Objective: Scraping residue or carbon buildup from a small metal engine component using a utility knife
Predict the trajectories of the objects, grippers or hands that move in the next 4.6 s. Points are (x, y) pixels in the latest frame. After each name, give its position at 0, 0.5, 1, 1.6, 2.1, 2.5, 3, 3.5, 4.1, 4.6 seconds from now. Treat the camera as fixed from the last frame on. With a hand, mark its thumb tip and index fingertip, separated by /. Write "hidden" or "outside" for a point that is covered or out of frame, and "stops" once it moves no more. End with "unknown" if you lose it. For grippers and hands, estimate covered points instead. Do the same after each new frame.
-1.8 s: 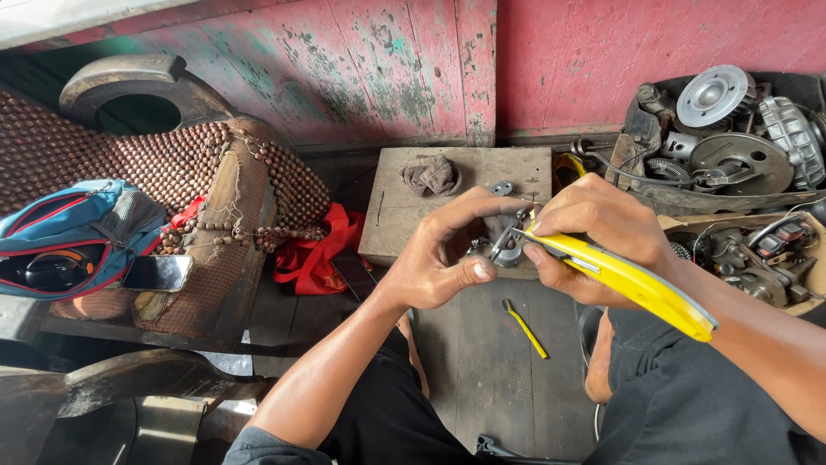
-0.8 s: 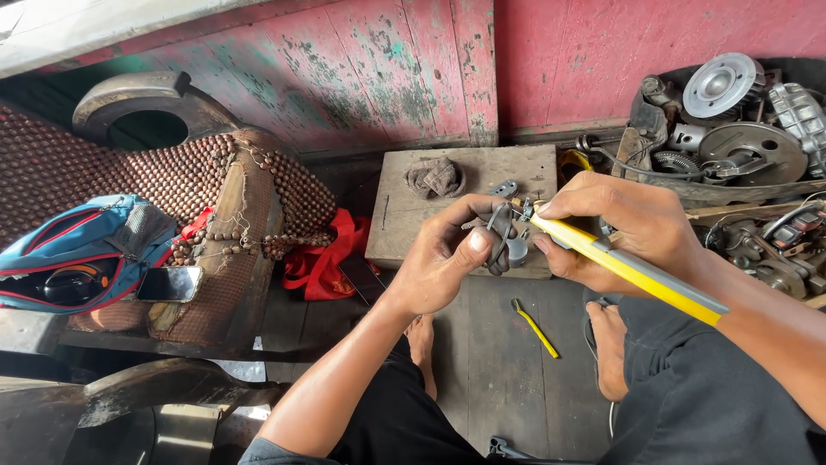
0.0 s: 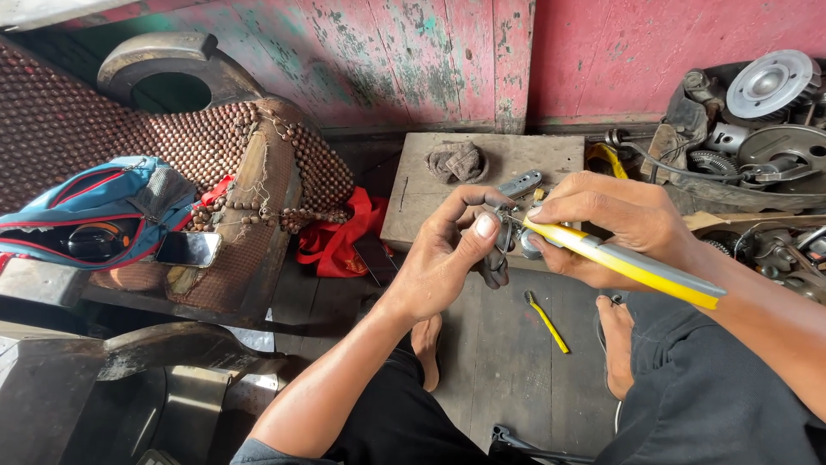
yellow and grey utility knife: (617, 260) (620, 265) (617, 266) (613, 268) (617, 277) (626, 274) (626, 272) (620, 275) (622, 275) (631, 279)
small metal engine ring: (503, 225) (513, 224) (511, 226) (513, 227) (521, 224) (529, 223) (528, 223) (527, 226) (529, 226) (540, 229)
left hand: (491, 218)/(509, 207) (509, 219)/(516, 209) (510, 217)/(514, 216) (514, 218)/(516, 221) (518, 214)/(520, 223) (532, 210)/(531, 226) (525, 207)/(531, 216) (524, 211)/(527, 217) (528, 212)/(531, 217) (543, 210)/(543, 218)
right hand: (533, 241)/(534, 218) (539, 230)/(545, 219) (536, 232)/(543, 224) (533, 237)/(538, 228) (544, 239)/(544, 233) (551, 236)/(556, 231) (550, 233)/(559, 234) (545, 242)/(549, 240) (543, 239)/(552, 237) (552, 245)/(562, 242)

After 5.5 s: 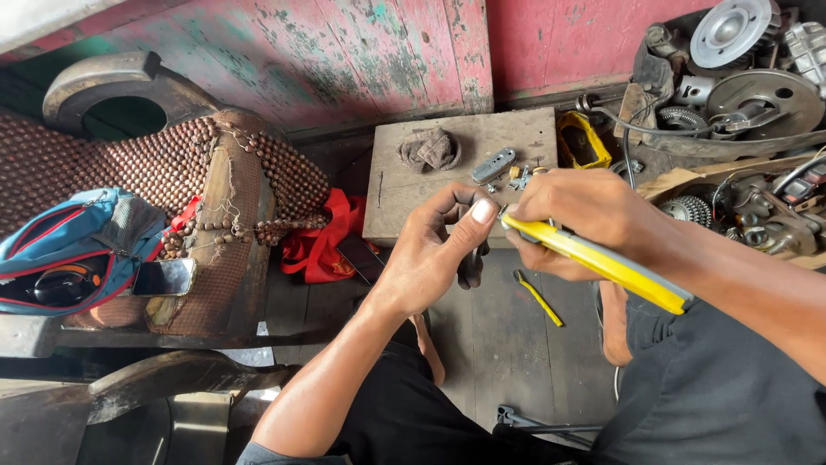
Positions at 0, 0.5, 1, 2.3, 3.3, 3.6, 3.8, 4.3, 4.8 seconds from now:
yellow and grey utility knife: (590, 257) (593, 266) (598, 263) (598, 259) (594, 267) (597, 262) (623, 246) (633, 242) (598, 261)
small metal engine ring: (494, 216) (498, 218) (503, 223) (502, 222) (491, 212) (489, 210) (474, 203) (481, 214) (486, 214)
left hand: (487, 204)/(495, 213) (492, 209)/(500, 214) (504, 206)/(506, 209) (503, 208)/(504, 206) (501, 217)/(493, 182) (502, 220)/(491, 179) (497, 216)/(486, 177) (477, 217)/(481, 170) (481, 219)/(493, 187)
right hand: (512, 228)/(520, 230) (518, 233)/(529, 235) (515, 230)/(526, 230) (515, 231)/(526, 225) (509, 242)/(520, 239) (513, 233)/(522, 224) (522, 236)/(528, 216) (531, 224)/(540, 203) (518, 224)/(523, 227)

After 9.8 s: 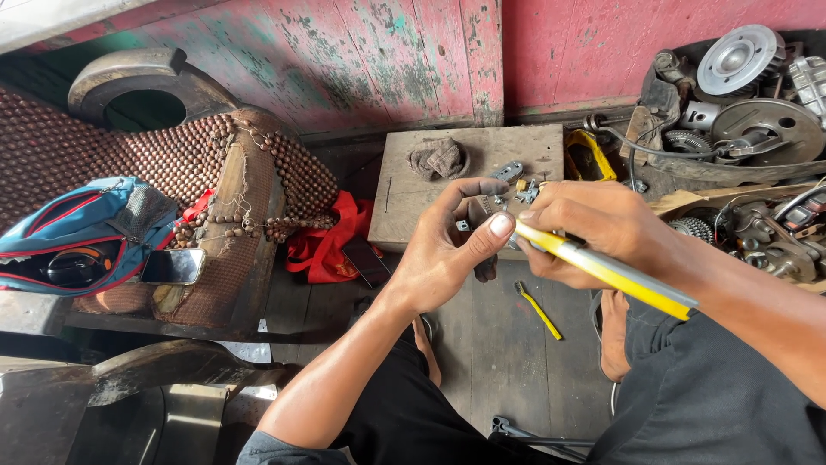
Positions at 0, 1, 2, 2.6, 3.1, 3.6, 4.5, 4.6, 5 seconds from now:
yellow and grey utility knife: (598, 265) (598, 269) (648, 254) (596, 232) (569, 240) (577, 226) (581, 243) (581, 247) (585, 256)
small metal engine ring: (499, 213) (496, 213) (483, 209) (430, 218) (424, 227) (441, 226) (454, 222) (452, 219) (464, 227)
left hand: (506, 222)/(505, 189) (506, 222)/(497, 187) (487, 220)/(494, 174) (414, 228)/(434, 172) (447, 266)/(414, 185) (470, 264)/(429, 191) (472, 253)/(458, 189) (469, 250)/(456, 184) (476, 254)/(475, 202)
right hand: (519, 234)/(532, 235) (517, 239)/(532, 242) (546, 228)/(564, 214) (513, 214)/(523, 198) (486, 225)/(485, 209) (489, 233)/(492, 210) (498, 228)/(496, 210) (500, 231)/(496, 213) (500, 243)/(499, 225)

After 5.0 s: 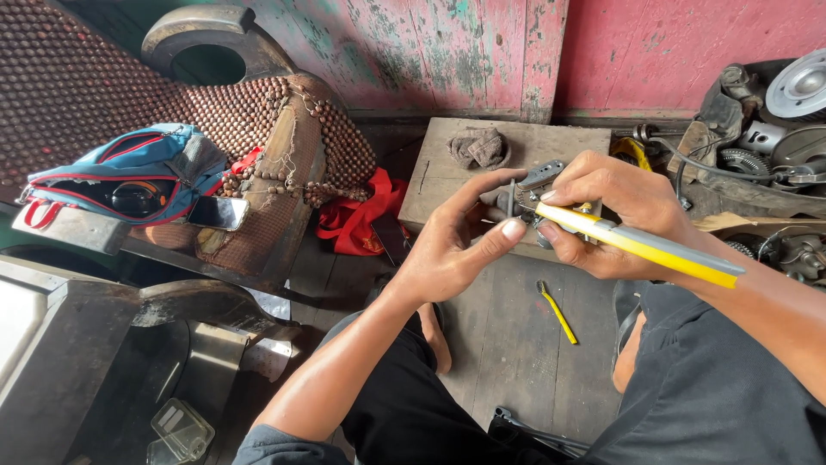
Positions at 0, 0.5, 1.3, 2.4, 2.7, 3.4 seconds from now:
yellow and grey utility knife: (630, 242) (613, 246) (603, 244) (603, 246) (601, 246) (605, 236)
small metal engine ring: (511, 200) (499, 214) (503, 208) (504, 208) (503, 209) (505, 215)
left hand: (521, 226)/(526, 178) (508, 241)/(512, 195) (510, 232)/(516, 190) (512, 237)/(516, 188) (510, 237)/(514, 188) (514, 253)/(506, 185)
right hand: (544, 221)/(547, 201) (531, 231)/(534, 211) (528, 227)/(528, 208) (530, 229)/(531, 206) (524, 229)/(526, 206) (524, 223)/(532, 205)

